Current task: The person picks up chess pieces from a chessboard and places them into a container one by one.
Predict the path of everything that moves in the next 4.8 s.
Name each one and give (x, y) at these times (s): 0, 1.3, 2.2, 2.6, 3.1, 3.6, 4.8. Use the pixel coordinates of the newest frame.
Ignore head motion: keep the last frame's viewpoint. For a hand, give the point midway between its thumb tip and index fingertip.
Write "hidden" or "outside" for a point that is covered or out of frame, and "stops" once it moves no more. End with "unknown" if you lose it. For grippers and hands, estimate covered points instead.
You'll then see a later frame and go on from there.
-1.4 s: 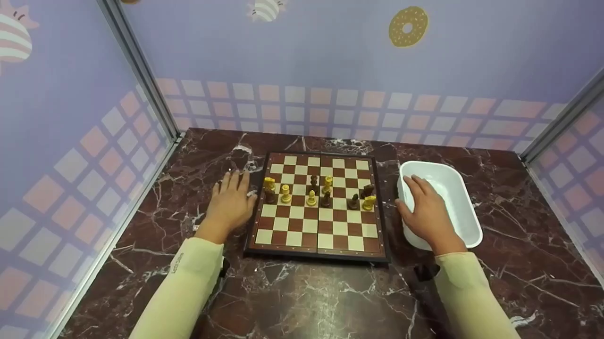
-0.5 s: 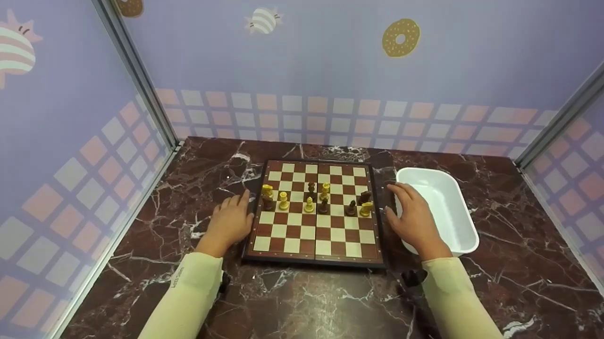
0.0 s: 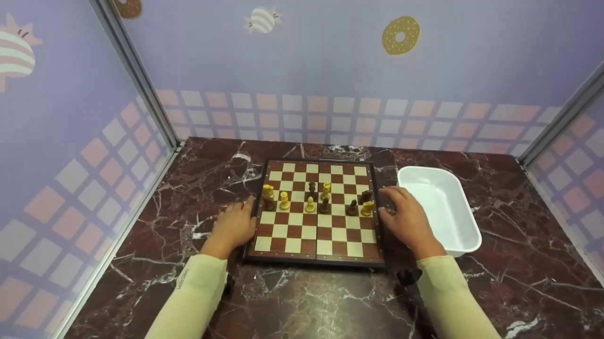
yellow chess knight: (367, 208) (367, 208) (367, 210) (373, 201) (384, 197) (399, 195) (421, 204)
right hand: (377, 195) (360, 202) (362, 201) (368, 194) (381, 189) (396, 188) (418, 194)

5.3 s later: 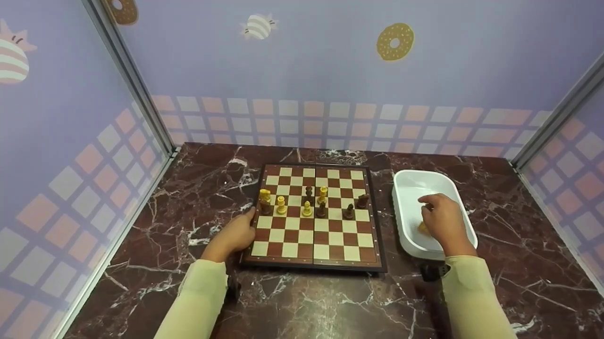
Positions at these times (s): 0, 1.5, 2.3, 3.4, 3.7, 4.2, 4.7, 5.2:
right hand: (419, 199) (396, 193) (374, 193) (349, 197) (345, 199) (343, 201) (345, 199) (353, 195)

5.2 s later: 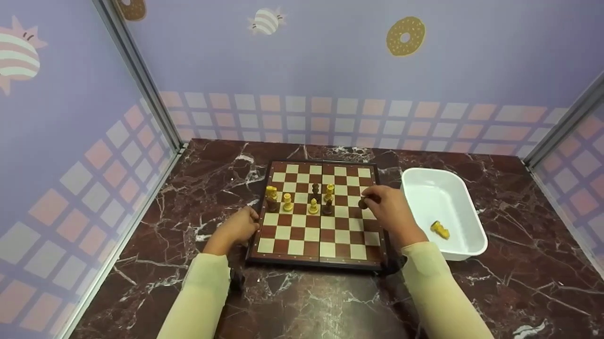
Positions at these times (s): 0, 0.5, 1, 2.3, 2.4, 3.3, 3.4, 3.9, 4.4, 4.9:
dark brown chess pawn: (363, 202) (375, 199) (388, 196) (422, 198) (423, 199) (410, 199) stops
right hand: (360, 193) (375, 190) (387, 187) (423, 187) (422, 189) (421, 189) (420, 187) (395, 176) (382, 177) (370, 184)

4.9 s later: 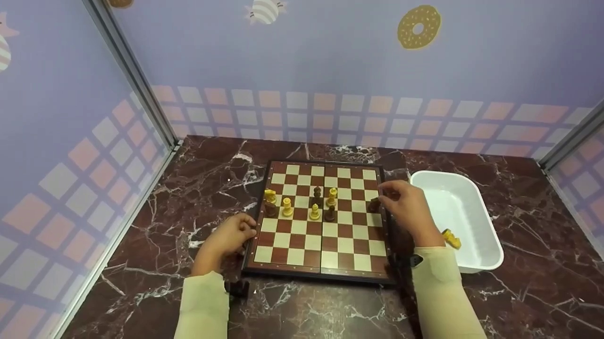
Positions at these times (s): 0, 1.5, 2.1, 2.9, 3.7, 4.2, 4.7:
dark brown chess knight: (374, 205) (373, 206) (374, 205) (385, 200) (416, 196) (431, 195) (435, 202)
right hand: (376, 189) (370, 196) (369, 197) (382, 190) (417, 184) (432, 183) (435, 192)

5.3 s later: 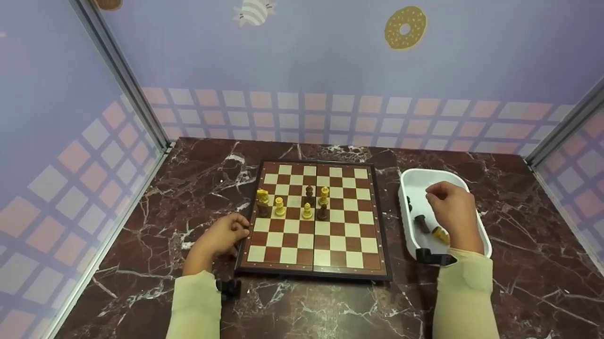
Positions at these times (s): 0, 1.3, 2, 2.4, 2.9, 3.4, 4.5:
right hand: (424, 189) (398, 184) (366, 180) (346, 186) (338, 189) (326, 195) (319, 198)

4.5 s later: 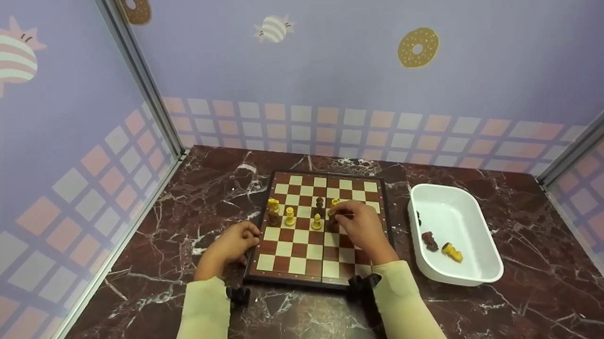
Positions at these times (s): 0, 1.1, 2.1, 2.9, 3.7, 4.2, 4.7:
tall dark brown chess piece: (332, 222) (371, 197) (398, 193) (417, 195) (426, 201) (437, 206) (425, 226)
right hand: (330, 209) (371, 190) (399, 186) (416, 186) (426, 190) (436, 191) (431, 188)

